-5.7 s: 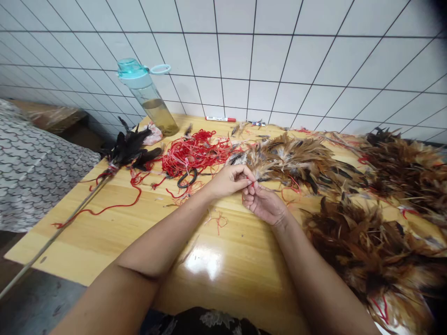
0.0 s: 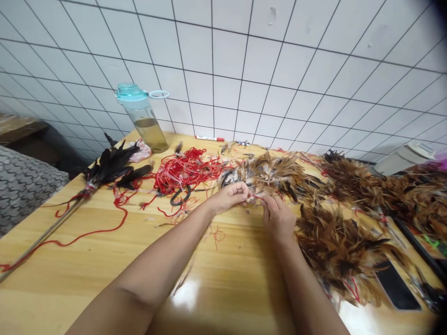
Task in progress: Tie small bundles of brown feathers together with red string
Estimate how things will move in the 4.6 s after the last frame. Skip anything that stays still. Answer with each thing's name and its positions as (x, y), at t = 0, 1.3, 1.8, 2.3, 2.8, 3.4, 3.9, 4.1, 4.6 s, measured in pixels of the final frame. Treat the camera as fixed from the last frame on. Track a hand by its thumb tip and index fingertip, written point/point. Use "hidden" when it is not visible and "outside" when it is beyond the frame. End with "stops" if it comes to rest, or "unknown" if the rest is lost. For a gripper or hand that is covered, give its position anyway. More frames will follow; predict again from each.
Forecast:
small bundle of brown feathers: (252, 187) (263, 187) (379, 273) (340, 267) (345, 266) (340, 259) hidden hidden hidden
left hand: (250, 197)/(245, 196) (253, 193)/(249, 187) (246, 191)/(244, 191) (241, 193)/(240, 193) (244, 184)/(242, 185) (243, 196)/(239, 197) (228, 108)/(238, 120) (217, 101)/(243, 109) (174, 73)/(210, 62)
right hand: (264, 202)/(261, 200) (260, 203)/(258, 205) (366, 305)/(368, 314) (330, 289)/(334, 295) (331, 277)/(339, 281) (331, 277)/(339, 287) (194, 269)/(196, 239) (171, 286)/(170, 255) (182, 260)/(184, 254)

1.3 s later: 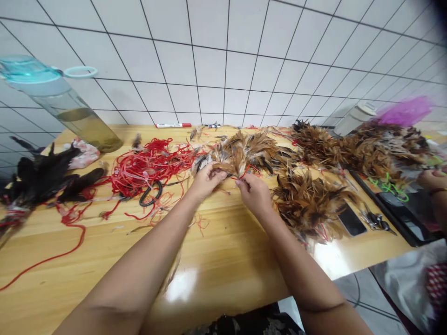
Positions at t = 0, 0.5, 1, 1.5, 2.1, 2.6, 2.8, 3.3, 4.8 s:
small bundle of brown feathers: (237, 166) (340, 214) (313, 219) (316, 217) (312, 212) hidden hidden hidden hidden
left hand: (228, 173)/(225, 169) (222, 173)/(221, 174) (218, 176)/(216, 177) (218, 166)/(217, 168) (215, 177)/(212, 179) (158, 66)/(181, 86) (136, 54)/(181, 68) outside unknown
right hand: (237, 181)/(236, 184) (332, 241)/(334, 247) (306, 238)/(310, 241) (307, 229)/(313, 230) (306, 229)/(313, 235) (178, 262)/(175, 232) (151, 286)/(147, 256) (162, 258)/(165, 250) (166, 257)/(176, 269)

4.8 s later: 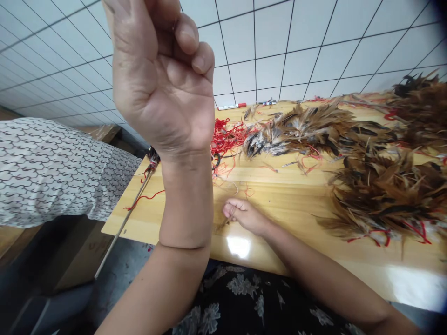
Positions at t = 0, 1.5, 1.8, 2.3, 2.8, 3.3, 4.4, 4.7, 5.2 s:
tangle of red string: (225, 138) (215, 137) (203, 143) (210, 142) (205, 147) (199, 144) (210, 136) (211, 137) (207, 137)
left hand: outside (208, 131)/(210, 134) (189, 141)/(189, 142) (211, 126)/(211, 118) (207, 124)/(213, 123) (186, 120)/(191, 117) (204, 117)/(210, 110) (212, 138)/(215, 134) (187, 147)/(196, 146)
right hand: (222, 204)/(228, 217) (257, 180)/(256, 173) (254, 182)/(251, 176) (253, 183)/(250, 177) (252, 184)/(249, 177) (251, 183)/(247, 180) (248, 185)/(247, 187) stops

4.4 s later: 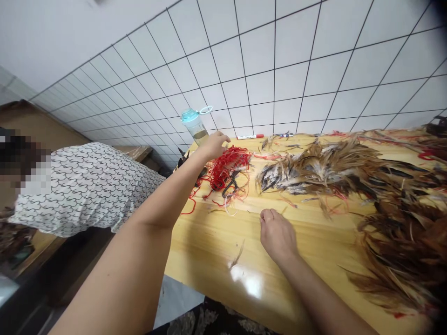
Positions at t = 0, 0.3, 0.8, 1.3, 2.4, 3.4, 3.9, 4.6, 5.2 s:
short piece of red string: hidden hidden hidden hidden hidden hidden hidden (227, 199) (240, 212)
left hand: (225, 148)/(231, 142) (231, 168)/(234, 164) (207, 174)/(214, 173) (229, 166)/(232, 166) (227, 160)/(228, 162) (218, 172)/(219, 173) (270, 185)/(272, 187) (223, 196)/(223, 198) (234, 222)/(233, 223)
right hand: (264, 219)/(262, 221) (264, 219)/(262, 221) (265, 218)/(263, 222) (265, 218)/(263, 221) (264, 219)/(262, 221) (265, 221)/(263, 222) (267, 220)/(264, 221) (277, 212)/(277, 205) (268, 219)/(265, 213)

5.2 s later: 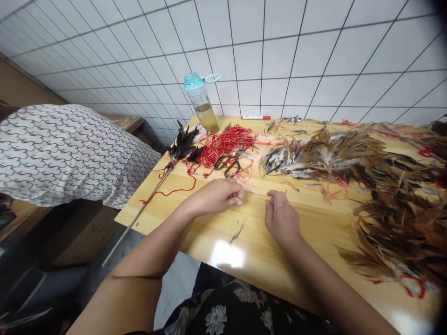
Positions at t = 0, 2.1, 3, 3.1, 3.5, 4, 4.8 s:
small tan feather: (292, 186) hidden (303, 184) (302, 185) (305, 180) (297, 186) (314, 177)
short piece of red string: (246, 193) (304, 186) hidden hidden hidden hidden (293, 192)
left hand: (239, 202)/(238, 203) (295, 185)/(298, 184) (299, 183)/(297, 187) (298, 183)/(297, 186) (297, 183)/(297, 186) (297, 186)/(297, 188) (288, 203)/(278, 198)

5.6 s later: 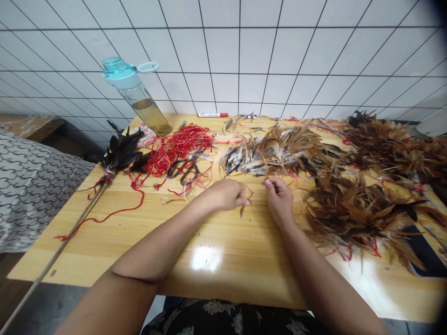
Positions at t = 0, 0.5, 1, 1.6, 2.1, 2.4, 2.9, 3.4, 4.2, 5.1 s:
slender brown feather: (242, 211) (245, 178) (245, 168) (243, 156) (252, 157) (262, 173) (250, 162) (252, 166) (250, 165) (256, 173)
small tan feather: (266, 170) (266, 170) (265, 170) (264, 171) (263, 171) (263, 173) (262, 174) (255, 174) (251, 173) (255, 178)
left hand: (248, 200)/(242, 199) (249, 184)/(248, 186) (242, 184)/(245, 184) (242, 174)/(242, 177) (251, 174)/(249, 168) (256, 186)/(258, 183) (254, 175)/(249, 175) (255, 184)/(252, 185) (253, 179)/(248, 186) (256, 183)/(252, 190)
right hand: (267, 181)/(263, 183) (267, 181)/(263, 183) (267, 181)/(262, 183) (266, 181)/(262, 184) (264, 182)/(261, 185) (264, 182)/(261, 185) (263, 182)/(260, 185) (259, 184)/(255, 187) (256, 186)/(255, 184) (256, 187)/(252, 187)

